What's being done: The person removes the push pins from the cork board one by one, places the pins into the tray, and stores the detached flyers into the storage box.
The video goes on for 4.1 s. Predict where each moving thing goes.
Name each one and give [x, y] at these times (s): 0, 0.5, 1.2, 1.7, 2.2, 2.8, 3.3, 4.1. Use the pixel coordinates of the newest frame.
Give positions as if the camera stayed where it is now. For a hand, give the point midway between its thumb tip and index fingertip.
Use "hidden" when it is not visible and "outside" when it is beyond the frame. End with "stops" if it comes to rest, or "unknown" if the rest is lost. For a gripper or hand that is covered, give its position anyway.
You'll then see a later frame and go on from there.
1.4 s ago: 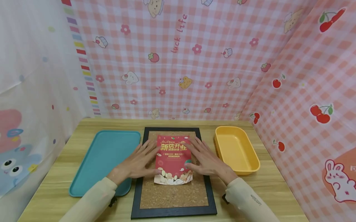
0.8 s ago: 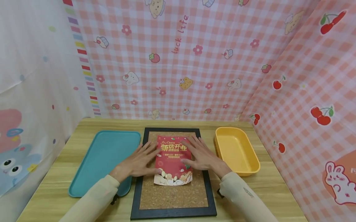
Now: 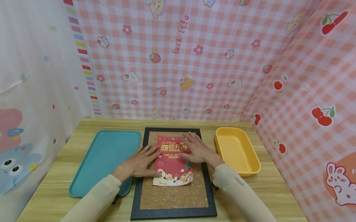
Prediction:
right hand: [177, 144] [176, 142] [173, 140] stops

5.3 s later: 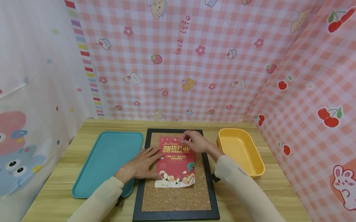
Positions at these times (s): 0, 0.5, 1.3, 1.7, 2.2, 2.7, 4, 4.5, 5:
right hand: [180, 141] [186, 143] [212, 140] [223, 140] [227, 145] [228, 147] stops

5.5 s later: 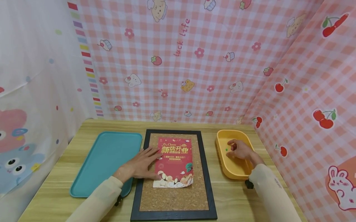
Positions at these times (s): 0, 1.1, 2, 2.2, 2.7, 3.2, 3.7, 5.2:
right hand: [224, 148] [223, 136] [201, 142] [197, 144] [190, 150] [189, 153] [190, 153] [190, 156]

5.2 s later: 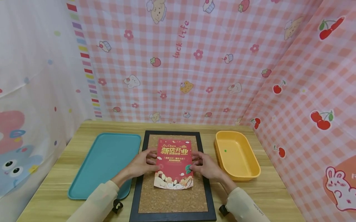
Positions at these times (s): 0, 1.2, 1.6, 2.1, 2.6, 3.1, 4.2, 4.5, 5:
red flyer with gold lettering: [174, 163] [174, 163] [174, 162] [174, 161] [169, 157] [161, 156] [138, 158] [130, 159] [119, 161]
left hand: [159, 156] [160, 157] [160, 156] [159, 155] [155, 151] [148, 150] [124, 153] [118, 154] [107, 156]
right hand: [189, 157] [188, 159] [188, 159] [188, 156] [183, 153] [176, 151] [155, 153] [149, 155] [139, 158]

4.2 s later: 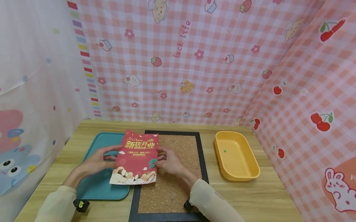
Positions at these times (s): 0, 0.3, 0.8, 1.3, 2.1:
red flyer with gold lettering: [137, 158] [130, 159] [119, 161] [112, 161] [108, 163]
left hand: [124, 153] [117, 154] [107, 156] [99, 156] [97, 157]
right hand: [155, 153] [148, 155] [139, 158] [132, 157] [128, 158]

